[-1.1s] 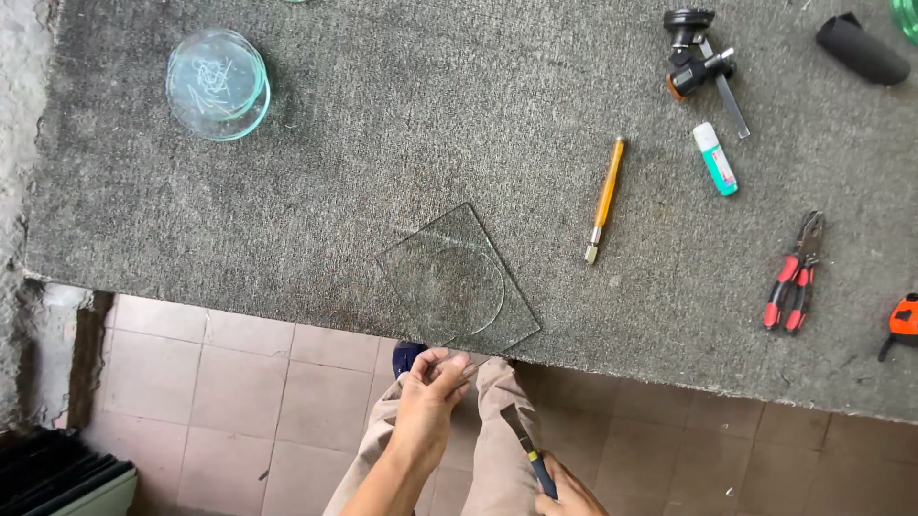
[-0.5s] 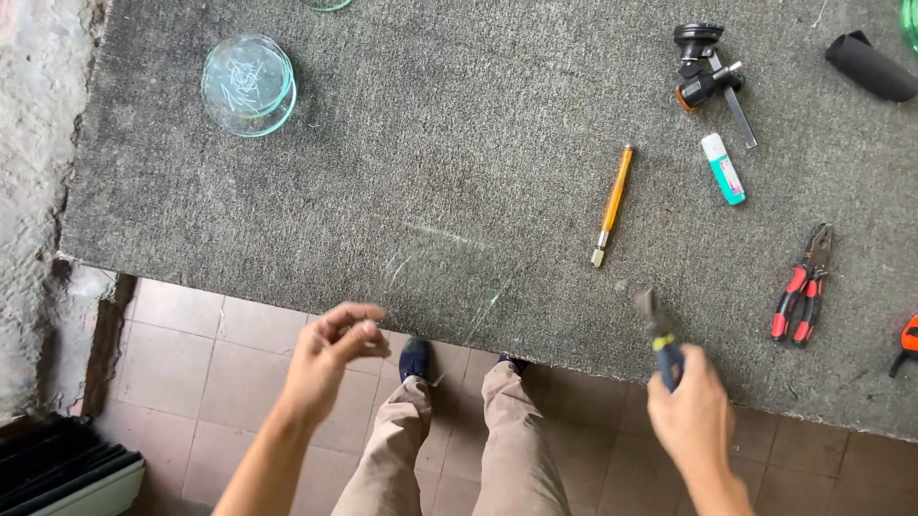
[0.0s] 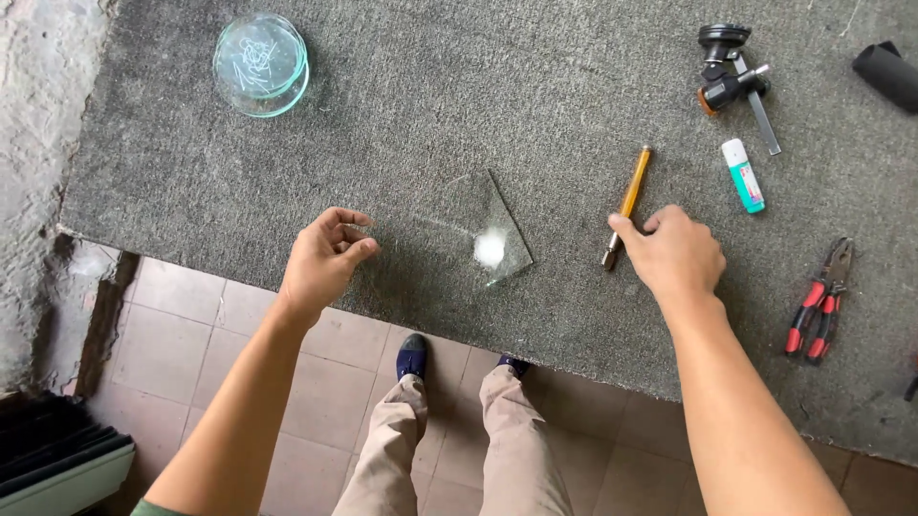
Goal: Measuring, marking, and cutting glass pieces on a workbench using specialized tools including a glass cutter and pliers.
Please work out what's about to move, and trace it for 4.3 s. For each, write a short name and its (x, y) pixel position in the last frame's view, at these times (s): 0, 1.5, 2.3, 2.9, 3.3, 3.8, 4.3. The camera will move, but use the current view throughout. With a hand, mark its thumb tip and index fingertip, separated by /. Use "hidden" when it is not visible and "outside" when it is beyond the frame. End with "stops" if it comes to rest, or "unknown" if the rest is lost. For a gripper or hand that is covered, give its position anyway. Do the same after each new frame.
clear scored glass pane: (450, 244) (448, 252) (448, 252) (448, 252) (448, 252) (456, 270) (417, 295)
blue-handled pliers: hidden (688, 315) (688, 315) (688, 315) (688, 315) (701, 328) (479, 456)
yellow-handled glass cutter: (628, 205) (530, 295) (436, 346) (429, 369) (574, 291) (611, 268) (611, 268)
left hand: (373, 242)/(371, 222) (418, 336)/(371, 217) (428, 337)/(366, 218) (429, 335)/(362, 218) (421, 354)/(371, 242) (464, 250)/(464, 195) (425, 264)/(393, 230)
right hand: (619, 214)/(652, 233) (507, 275)/(506, 276) (422, 320)/(424, 327) (424, 343)/(426, 352) (560, 280)/(577, 307) (685, 358)/(727, 351) (465, 490)/(472, 481)

